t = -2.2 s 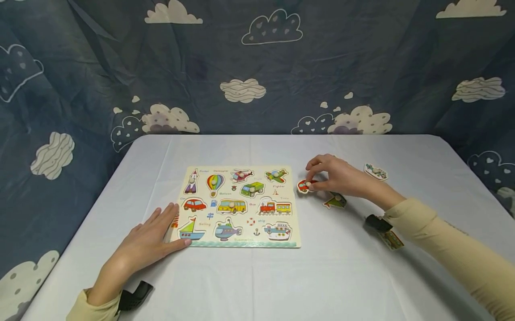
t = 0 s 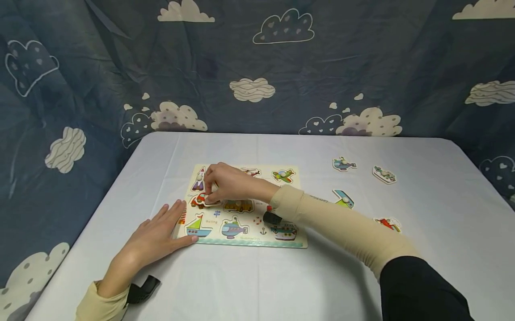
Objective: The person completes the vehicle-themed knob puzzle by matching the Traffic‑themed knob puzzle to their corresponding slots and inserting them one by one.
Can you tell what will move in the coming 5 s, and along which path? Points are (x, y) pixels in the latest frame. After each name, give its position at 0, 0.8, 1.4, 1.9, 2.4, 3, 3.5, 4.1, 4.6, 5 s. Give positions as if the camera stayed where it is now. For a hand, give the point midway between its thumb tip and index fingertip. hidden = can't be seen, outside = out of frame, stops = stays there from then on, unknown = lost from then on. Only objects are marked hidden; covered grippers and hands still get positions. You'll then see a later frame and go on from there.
right hand: (217, 200) (209, 202) (211, 199) (224, 185) (258, 179) (305, 185) (343, 195) (354, 199) stops

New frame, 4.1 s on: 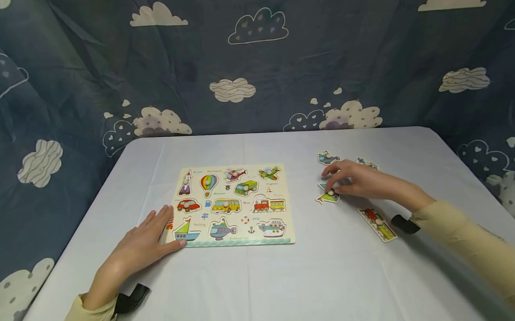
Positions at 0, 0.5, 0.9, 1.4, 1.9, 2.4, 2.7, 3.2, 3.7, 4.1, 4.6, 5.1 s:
sailboat puzzle piece: (327, 194) (328, 195) (329, 193) (322, 194) (294, 202) (261, 206) (243, 210) (218, 219) (194, 229) (185, 232) stops
right hand: (337, 192) (335, 194) (338, 193) (330, 197) (303, 202) (270, 206) (254, 211) (229, 219) (204, 227) (194, 231) stops

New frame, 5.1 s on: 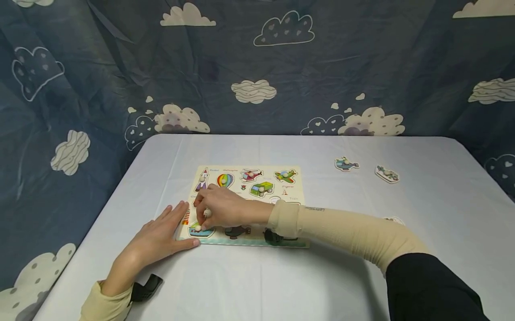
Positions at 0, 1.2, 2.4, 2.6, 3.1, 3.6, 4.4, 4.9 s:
blue submarine puzzle piece: (346, 164) (346, 164) (346, 164) (346, 164) (345, 164) (344, 164) (341, 166) (328, 172)
right hand: (211, 227) (270, 186) (356, 161) (360, 162) (355, 163) (353, 164) (351, 166) (338, 172)

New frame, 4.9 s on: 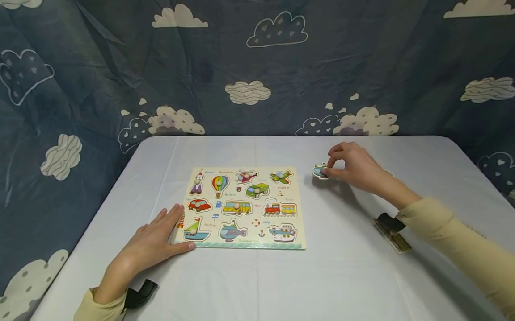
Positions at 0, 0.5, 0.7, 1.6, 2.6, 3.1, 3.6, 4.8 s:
blue submarine puzzle piece: (323, 172) (309, 181) (303, 186) (256, 213) (230, 233) stops
right hand: (333, 173) (319, 182) (313, 188) (267, 213) (241, 231) (241, 230) (239, 230) (282, 193)

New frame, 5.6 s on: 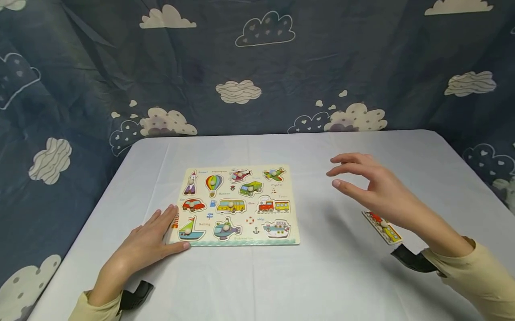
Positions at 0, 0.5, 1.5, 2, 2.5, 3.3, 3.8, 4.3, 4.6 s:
train puzzle piece: (383, 228) (383, 228) (383, 228) (384, 227) (384, 227) (373, 228) (356, 231) (331, 221) (317, 211)
right hand: (336, 182) (372, 193) (390, 223) (388, 225) (387, 225) (379, 226) (363, 233) (339, 222) (324, 212)

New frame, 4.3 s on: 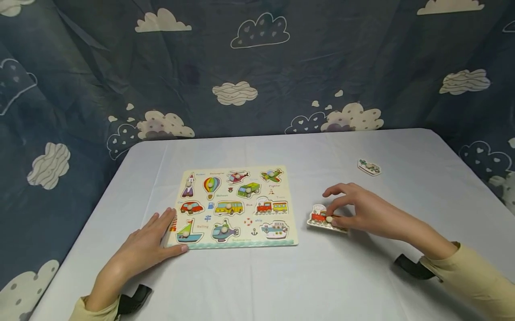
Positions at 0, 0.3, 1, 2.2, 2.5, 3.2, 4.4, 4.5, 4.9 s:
train puzzle piece: (327, 220) (314, 211) (286, 205) (271, 207) stops
right hand: (336, 221) (322, 212) (294, 205) (278, 207) (278, 206) (303, 190) (374, 184) (378, 181) (383, 169)

